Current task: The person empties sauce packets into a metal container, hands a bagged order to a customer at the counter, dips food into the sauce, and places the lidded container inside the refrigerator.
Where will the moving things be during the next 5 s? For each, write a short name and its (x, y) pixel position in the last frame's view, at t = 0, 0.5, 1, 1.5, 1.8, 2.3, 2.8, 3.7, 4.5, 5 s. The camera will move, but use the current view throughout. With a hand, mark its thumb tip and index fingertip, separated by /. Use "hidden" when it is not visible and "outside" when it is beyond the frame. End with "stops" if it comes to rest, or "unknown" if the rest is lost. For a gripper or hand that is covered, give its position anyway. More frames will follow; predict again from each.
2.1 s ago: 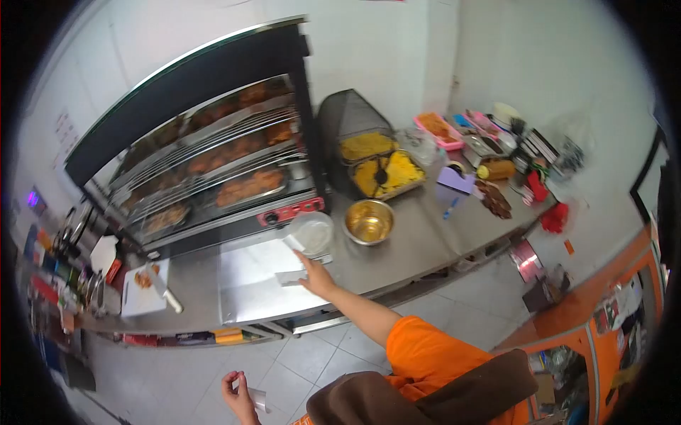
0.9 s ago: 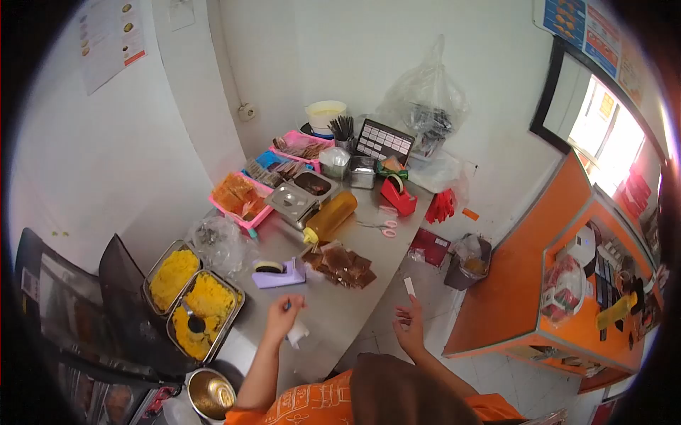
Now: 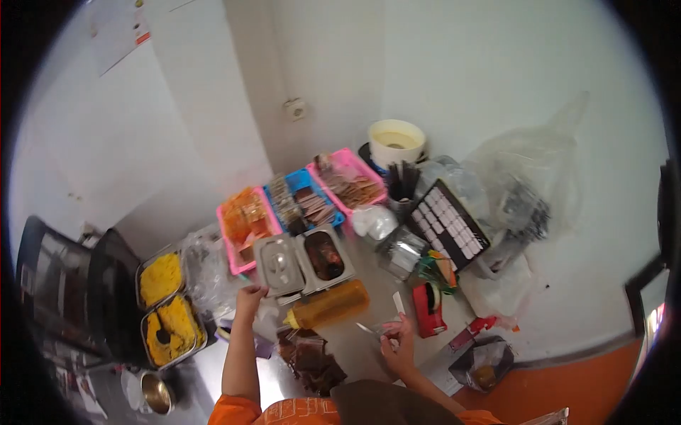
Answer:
rectangular steel lid: (279, 265) (221, 300) outside hidden hidden hidden hidden (76, 390) stops
small white label sticker: (399, 303) (259, 349) outside hidden hidden hidden hidden (83, 399) stops
white sticker backing paper: (263, 324) (245, 365) outside outside hidden hidden hidden hidden hidden hidden
left hand: (265, 288)/(264, 295) (219, 341)/(220, 340) outside unknown
right hand: (383, 338)/(396, 316) (269, 347)/(267, 339) outside unknown

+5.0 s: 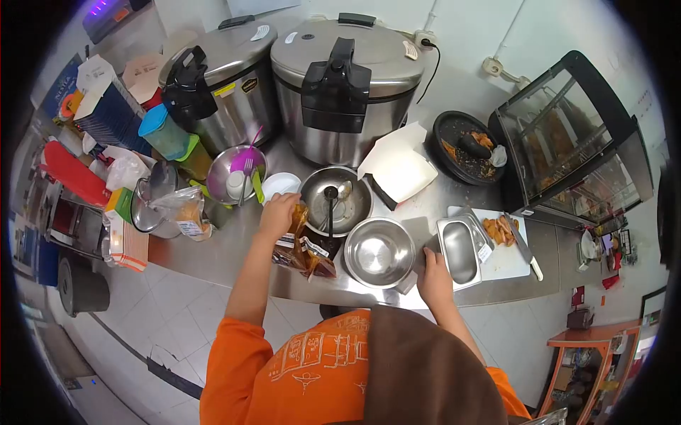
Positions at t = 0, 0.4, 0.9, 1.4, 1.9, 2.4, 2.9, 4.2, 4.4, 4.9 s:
clear packet of amber-brown sauce: (291, 234) (294, 232) (456, 270) (498, 239) (460, 247) (458, 259) (463, 264) (469, 259) (468, 257) (469, 251)
left hand: (295, 208)/(298, 198) (292, 222)/(292, 219) (523, 241)/(531, 238) (477, 232)/(485, 225) (458, 243)/(460, 221) (470, 251)/(468, 246) (481, 260)/(480, 255) (492, 245)/(488, 243) (492, 246)/(488, 243) (496, 242)/(498, 239)
right hand: (423, 268)/(427, 250) (416, 286)/(414, 273) (488, 250)/(453, 248) (534, 260)/(531, 244) (493, 255)/(492, 240) (491, 257)/(490, 250) (492, 259)/(493, 256) (502, 261)/(504, 254) (497, 260)/(501, 250) (496, 251)/(497, 252)

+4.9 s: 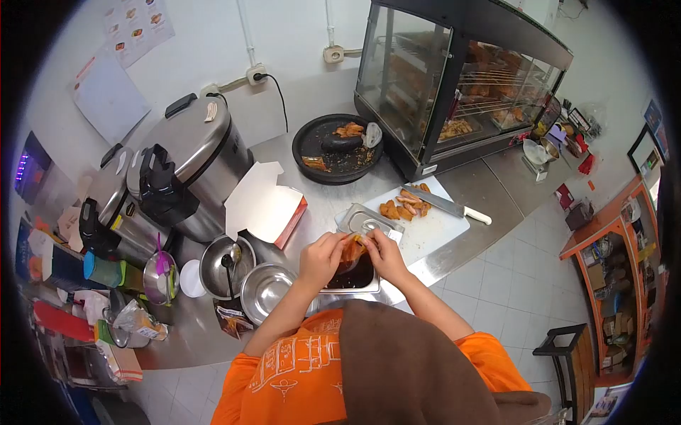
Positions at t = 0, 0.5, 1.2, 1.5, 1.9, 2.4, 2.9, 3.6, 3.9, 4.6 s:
clear packet of amber-brown sauce: (351, 254) (344, 267) (341, 254) (333, 253) (334, 253) (329, 255) (328, 250) (315, 261) (322, 255) (323, 262)
left hand: (342, 241)/(344, 236) (335, 259)/(334, 245) (331, 266)/(332, 260) (327, 250)/(322, 255) (331, 253)/(326, 256) (324, 260)/(318, 255) (320, 252)/(311, 258) (314, 258)/(311, 249) (320, 271)/(310, 249) (322, 275)/(310, 256)
right hand: (364, 244)/(369, 243) (358, 255)/(352, 249) (359, 231)/(356, 228) (351, 250)/(347, 231) (336, 259)/(335, 243) (340, 243)/(335, 233) (339, 249)/(338, 239) (319, 277)/(318, 254) (328, 262)/(321, 242) (332, 261)/(317, 254)

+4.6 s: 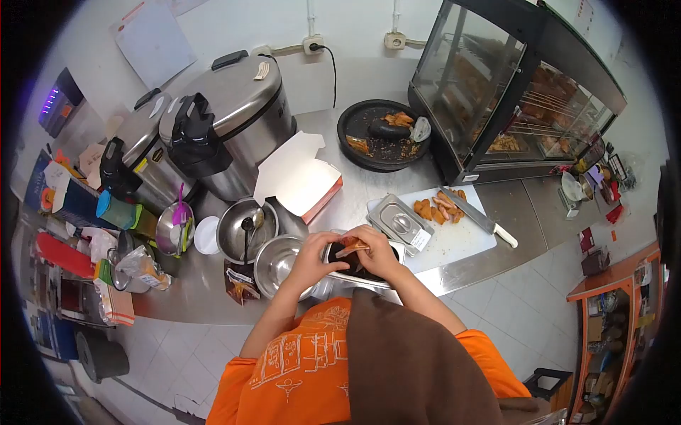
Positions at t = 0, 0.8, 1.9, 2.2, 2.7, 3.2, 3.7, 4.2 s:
clear packet of amber-brown sauce: (351, 248) (342, 255) (355, 241) (355, 244) (348, 240) (355, 247) (361, 243) (365, 235)
left hand: (346, 261)/(339, 239) (347, 266)/(344, 248) (342, 259)/(337, 253) (343, 263)/(340, 255) (340, 262)/(341, 252) (345, 264)/(344, 259) stops
right hand: (360, 249)/(347, 239) (329, 245)/(347, 252) (340, 245)/(347, 229) (337, 240)/(338, 246) (330, 246)/(338, 244) (334, 245)/(337, 247) (339, 247)/(345, 237) (346, 226)/(349, 243)

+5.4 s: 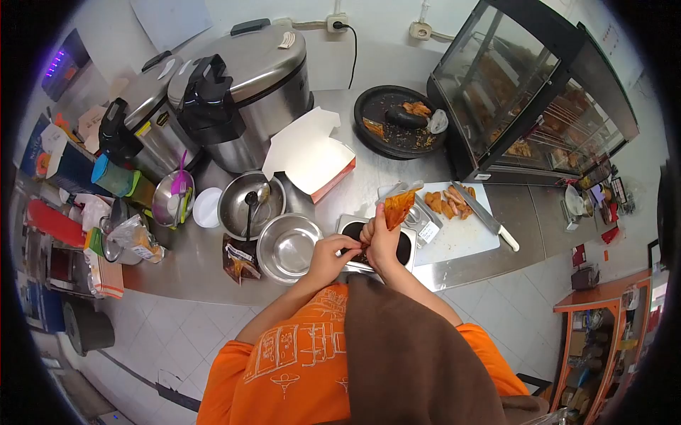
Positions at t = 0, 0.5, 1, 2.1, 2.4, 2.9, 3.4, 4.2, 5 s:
clear packet of amber-brown sauce: (395, 212) (383, 213) (406, 215) (374, 256) (377, 245) (462, 241) (474, 218) hidden (479, 238)
dark sauce packet with printed label: (240, 259) (240, 259) (240, 259) (240, 259) (240, 259) (240, 259) (240, 259) (236, 254) (302, 283)
left hand: (358, 252)/(357, 247) (359, 254)/(357, 253) (339, 234)/(331, 232) (365, 287)/(372, 257) (379, 277)/(380, 241) (422, 273)/(431, 246) (297, 251)/(294, 242) (252, 271)/(228, 257) (264, 282)/(282, 264)
right hand: (381, 204)/(379, 221) (369, 210)/(367, 225) (387, 211)/(387, 218) (411, 274)/(418, 231) (523, 232)/(498, 196) (468, 248)/(473, 245) (479, 227)/(487, 228) (451, 206)/(456, 199) (424, 311)/(381, 299)

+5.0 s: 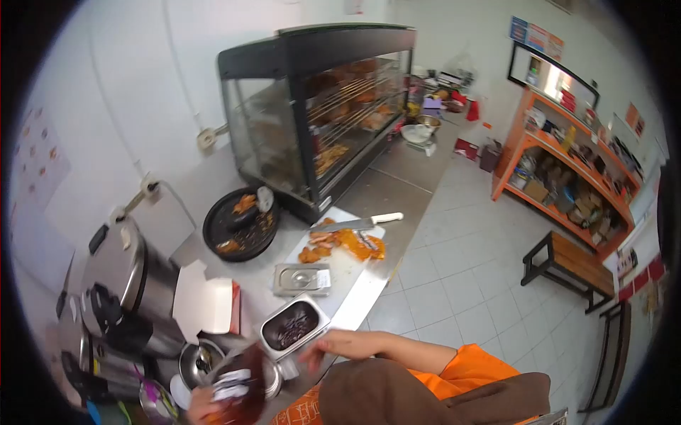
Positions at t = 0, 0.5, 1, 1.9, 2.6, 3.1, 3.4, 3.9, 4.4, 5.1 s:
dark sauce packet with printed label: (236, 389) (500, 270) (507, 217) (513, 138) (491, 108) hidden hidden hidden hidden (481, 114)
left hand: (218, 402)/(219, 387) (491, 301)/(503, 289) (502, 215)/(500, 214) (510, 138)/(509, 139) (490, 109)/(489, 110) (485, 115)/(484, 117) (485, 114)/(483, 116) (499, 111)/(497, 113) (489, 114)/(486, 117) (479, 113)/(478, 115)
right hand: (321, 345)/(301, 359) (515, 258)/(505, 252) (512, 212)/(507, 208) (515, 138)/(514, 138) (493, 108)/(494, 110) (530, 84)/(529, 82) (549, 91)/(549, 90) (560, 100)/(558, 95) (561, 98)/(561, 94) (497, 85)/(496, 85)

